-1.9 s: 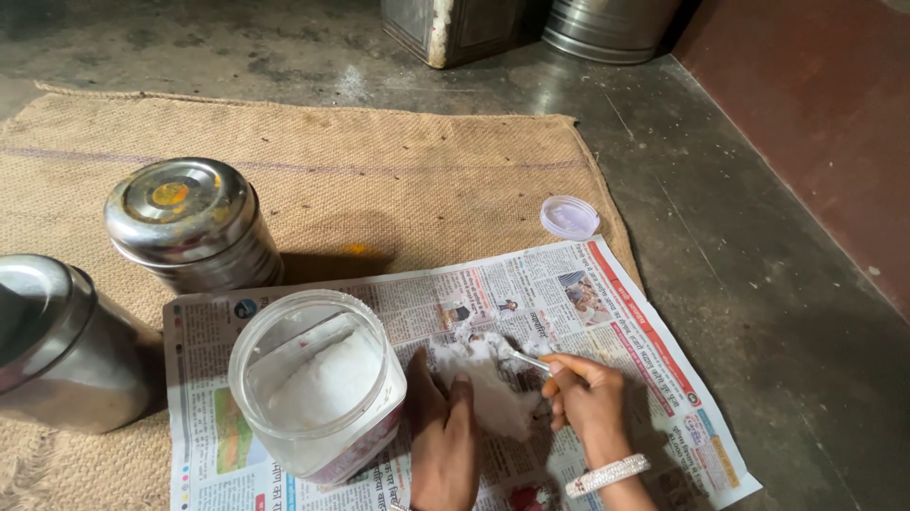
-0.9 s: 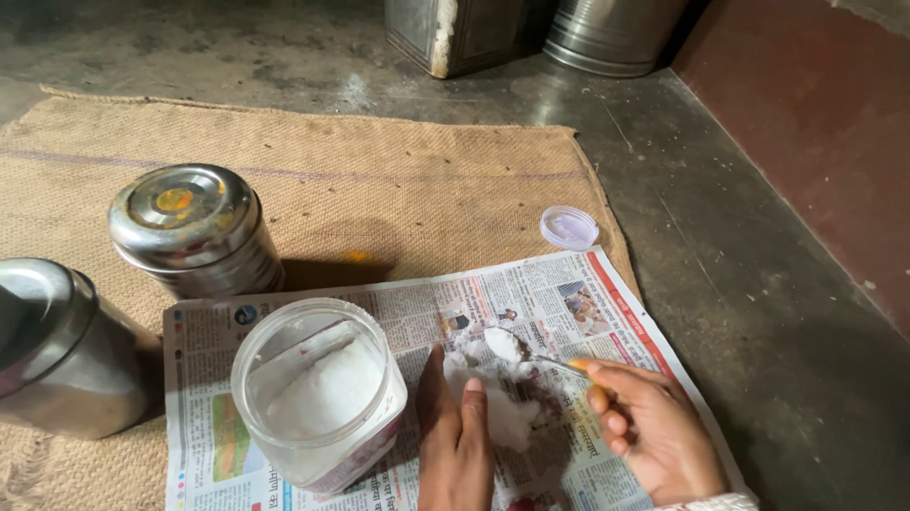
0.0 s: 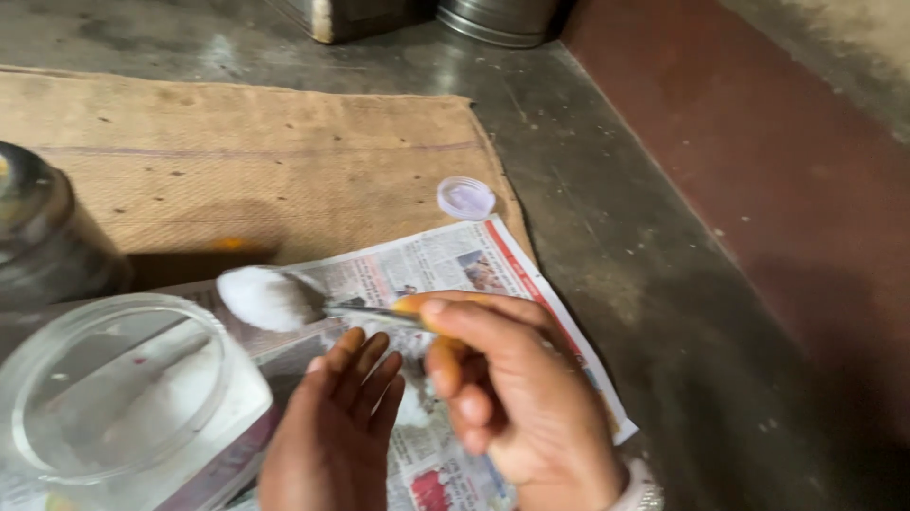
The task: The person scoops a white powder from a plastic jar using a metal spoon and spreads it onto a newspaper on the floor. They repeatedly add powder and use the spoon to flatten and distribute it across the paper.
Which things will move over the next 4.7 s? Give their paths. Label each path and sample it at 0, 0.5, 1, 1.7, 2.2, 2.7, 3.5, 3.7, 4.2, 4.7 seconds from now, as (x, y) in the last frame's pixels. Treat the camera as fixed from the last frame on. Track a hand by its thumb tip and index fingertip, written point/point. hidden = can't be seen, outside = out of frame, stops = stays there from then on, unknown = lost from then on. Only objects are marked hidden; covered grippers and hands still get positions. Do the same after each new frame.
metal spoon: (330, 308) (271, 314) (238, 329) (168, 343) (487, 368) (454, 424) (440, 404) (442, 393) (454, 381) (481, 339)
left hand: (313, 363)/(359, 336) (326, 375)/(382, 370) (303, 390)/(354, 405) (287, 386)/(346, 371) (310, 432)/(331, 414) (301, 415)/(320, 415) (313, 426)/(337, 415) (310, 427)/(333, 416) (348, 419)/(355, 398) (327, 440)/(334, 387)
right hand: (438, 309)/(408, 315) (394, 313)/(347, 320) (360, 328)/(320, 337) (254, 373)/(230, 347) (537, 370)/(521, 369) (502, 405)/(493, 416) (482, 372)/(470, 381) (478, 369)/(465, 376) (499, 365)/(483, 370) (546, 328)/(523, 336)

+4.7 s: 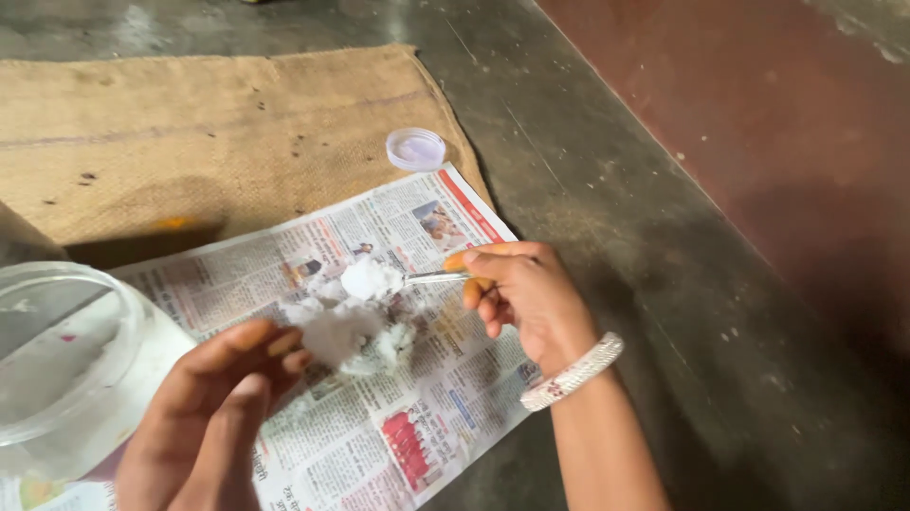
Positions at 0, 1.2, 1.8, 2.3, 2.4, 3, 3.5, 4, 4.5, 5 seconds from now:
metal spoon: (411, 278) (49, 339) (114, 291) (398, 368) (398, 382) (390, 348) (386, 338) (384, 300) (320, 259) (144, 311)
left hand: (248, 385)/(254, 336) (137, 380)/outside (131, 396)/outside (317, 456)/(306, 407) (324, 451)/(315, 384) (318, 431)/(322, 373) (323, 411)/(304, 347) (284, 425)/(290, 357) (88, 449)/(102, 383) outside
right hand: (472, 260)/(453, 271) (99, 293)/(97, 294) (224, 292)/(194, 276) (433, 343)/(420, 354) (429, 354)/(416, 365) (408, 332)/(398, 339) (411, 328)/(399, 329) (440, 287)/(425, 288) (410, 237)/(388, 246) (263, 268)/(239, 281)

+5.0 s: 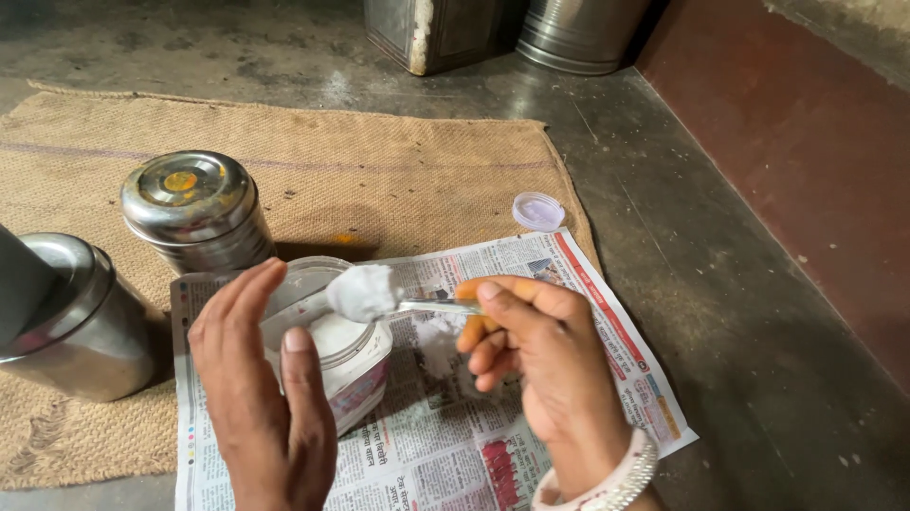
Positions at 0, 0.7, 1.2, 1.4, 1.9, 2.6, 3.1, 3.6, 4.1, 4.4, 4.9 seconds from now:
metal spoon: (405, 304) (356, 312) (344, 313) (343, 304) (341, 312) (329, 336) (369, 265) (426, 276) (450, 365) (459, 325) (606, 353)
left hand: (296, 328)/(276, 271) (298, 317)/(267, 268) (303, 319)/(282, 271) (304, 318)/(280, 271) (289, 317)/(273, 271) (273, 318)/(246, 266) (270, 325)/(225, 264) (268, 349)/(221, 276) (470, 421)/(465, 379) (525, 399)/(534, 343) (540, 406)/(534, 354)
right hand: (487, 290)/(461, 296) (406, 306)/(385, 304) (390, 343)/(369, 309) (399, 349)/(370, 314) (398, 368)/(375, 338) (401, 353)/(361, 331) (430, 245)/(398, 234) (495, 264)/(474, 258) (505, 385)/(478, 378) (546, 419)/(520, 396) (624, 391)/(615, 362)

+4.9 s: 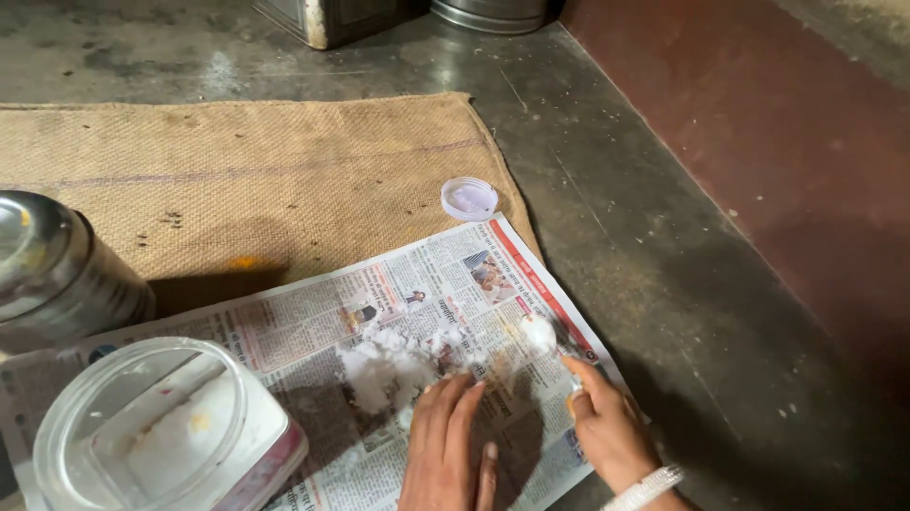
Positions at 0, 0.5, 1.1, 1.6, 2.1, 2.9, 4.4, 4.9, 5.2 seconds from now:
metal spoon: (557, 353) (550, 350) (492, 372) (525, 343) (534, 360) (510, 374) (489, 404) (514, 334) (473, 377)
left hand: (487, 442)/(474, 383) (464, 444)/(444, 380) (454, 426)/(433, 365) (445, 422)/(418, 363) (443, 423)/(417, 364) (444, 425)/(414, 364) (430, 423)/(399, 364) (419, 421)/(384, 361) (412, 415)/(377, 355)
right hand: (579, 395)/(568, 362) (571, 398)/(558, 357) (529, 424)/(503, 368) (548, 388)/(535, 346) (548, 408)/(536, 362) (523, 438)/(514, 370) (506, 439)/(484, 386) (541, 380)/(523, 336) (500, 404)/(478, 366)

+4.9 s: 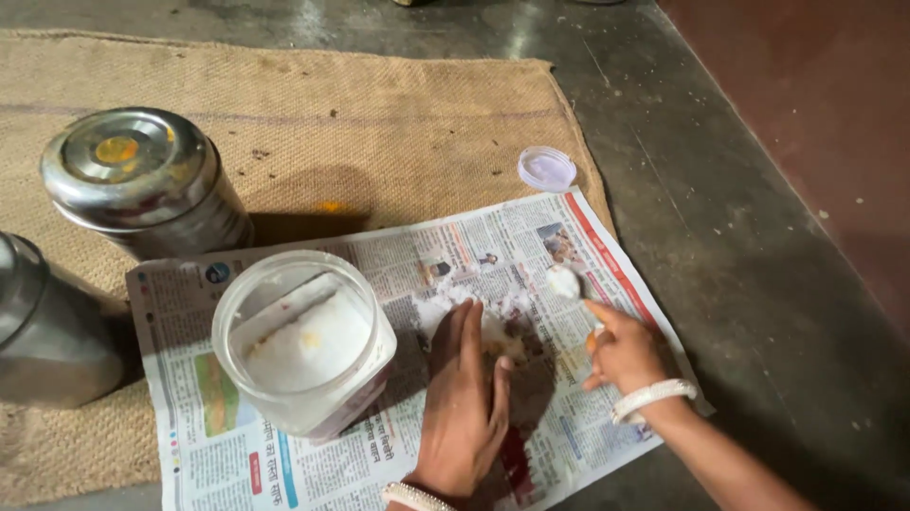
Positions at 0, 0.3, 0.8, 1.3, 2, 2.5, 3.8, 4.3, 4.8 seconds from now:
metal spoon: (577, 298) (535, 334) (575, 283) (517, 314) (563, 272) (505, 316) (544, 253) (499, 269) (502, 256)
left hand: (498, 358)/(468, 301) (491, 353)/(461, 296) (481, 350)/(450, 295) (478, 343)/(450, 293) (480, 346)/(450, 297) (477, 345)/(446, 296) (472, 346)/(440, 300) (464, 348)/(433, 300) (460, 352)/(430, 301)
right hand: (601, 344)/(585, 302) (560, 361)/(541, 324) (604, 322)/(584, 284) (563, 356)/(532, 311) (591, 307)/(572, 278) (551, 341)/(517, 302) (579, 283)/(556, 254) (537, 280)/(509, 269) (537, 268)/(512, 251)

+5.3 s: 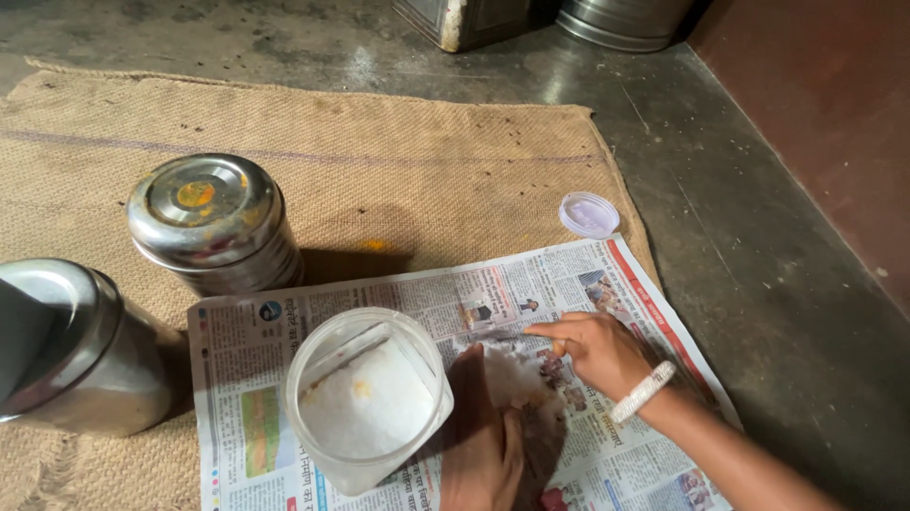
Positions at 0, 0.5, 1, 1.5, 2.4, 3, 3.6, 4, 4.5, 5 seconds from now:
metal spoon: (520, 336) (569, 332) (534, 363) (547, 378) (602, 356) (606, 360) (440, 386) (565, 328) (594, 413) (598, 440)
left hand: (504, 400)/(475, 348) (506, 406)/(468, 350) (509, 410)/(470, 356) (514, 410)/(501, 398) (576, 416)/(539, 327) (528, 416)/(496, 304) (291, 314)/(305, 271) (324, 329)/(316, 264) (546, 456)/(534, 378) (496, 453)/(471, 397)
right hand: (573, 347)/(529, 328) (600, 350)/(584, 329) (570, 375)/(554, 362) (591, 389)/(558, 376) (676, 377)/(632, 365) (717, 380)/(643, 369) (510, 416)/(466, 380) (626, 365)/(589, 334) (628, 445)/(609, 425) (627, 473)/(607, 442)

